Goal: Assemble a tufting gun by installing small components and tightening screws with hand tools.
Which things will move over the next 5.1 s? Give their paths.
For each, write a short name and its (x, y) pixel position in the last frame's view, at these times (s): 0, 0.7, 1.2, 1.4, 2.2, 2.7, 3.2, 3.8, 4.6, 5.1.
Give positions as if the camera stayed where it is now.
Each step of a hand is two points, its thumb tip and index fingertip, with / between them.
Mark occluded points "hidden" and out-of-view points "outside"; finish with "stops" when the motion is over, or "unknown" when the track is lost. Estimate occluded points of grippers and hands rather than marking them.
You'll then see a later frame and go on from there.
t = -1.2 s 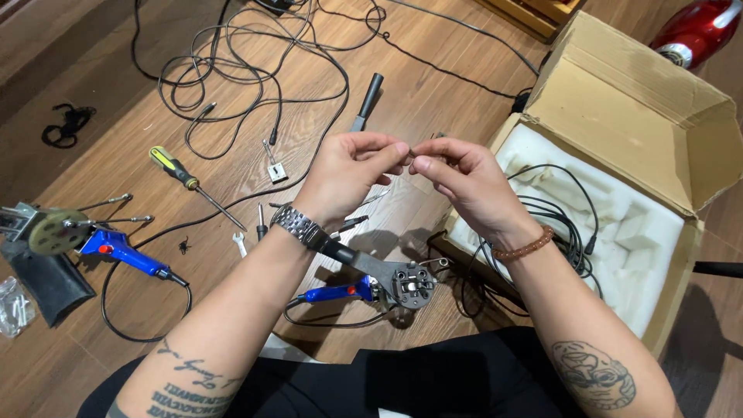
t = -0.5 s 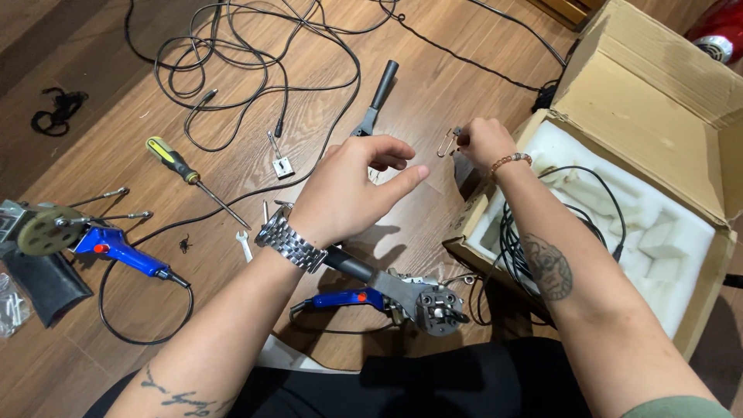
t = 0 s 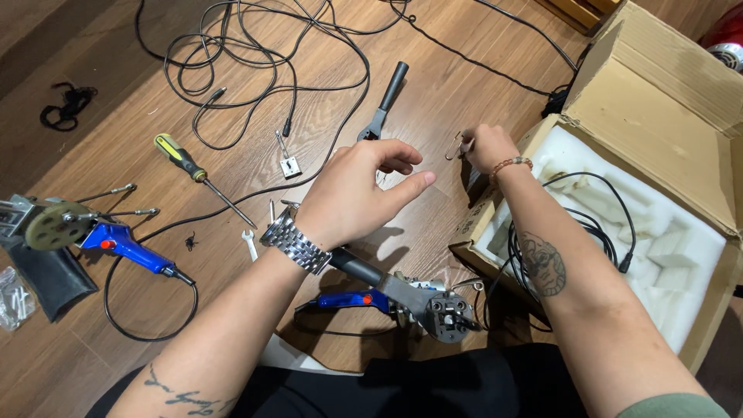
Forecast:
small black block with wire spring: hidden hidden (461, 305) (463, 299) (471, 129) (439, 127) (430, 134) (385, 160) (385, 152) (376, 157)
left hand: (426, 175)/(419, 161) (454, 349)/(460, 289) (457, 364)/(457, 282) (458, 364)/(457, 281) (250, 174)/(250, 164) (243, 164)/(242, 149) (233, 153)/(247, 178) (326, 241)/(325, 213) (206, 194)/(206, 183) (153, 233)/(154, 231)
right hand: (466, 156)/(463, 145) (493, 250)/(480, 241) (475, 326)/(459, 309) (478, 319)/(464, 302) (477, 138)/(480, 129) (443, 136)/(444, 127) (439, 139)/(436, 136) (393, 169)/(388, 162) (382, 166)/(382, 157) (378, 170)/(376, 154)

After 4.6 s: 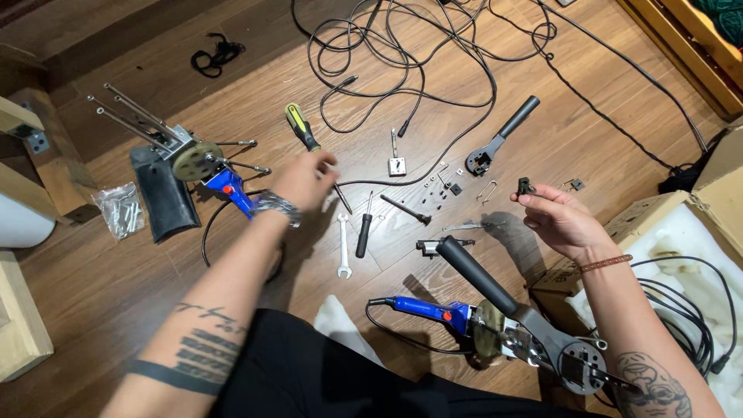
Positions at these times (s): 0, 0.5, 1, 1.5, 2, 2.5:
small black block with wire spring: (524, 187) (499, 186) (500, 183) (495, 184) (509, 188) (533, 186)
left hand: (336, 176)/(336, 165) (274, 195)/(274, 194) (331, 211)/(335, 201) (373, 223)/(375, 213) (372, 227)/(372, 216) (361, 212)/(362, 204)
right hand: (516, 199)/(519, 191) (500, 199)/(498, 182) (499, 200)/(504, 185) (488, 198)/(498, 176) (505, 201)/(511, 185) (528, 191)/(524, 184)

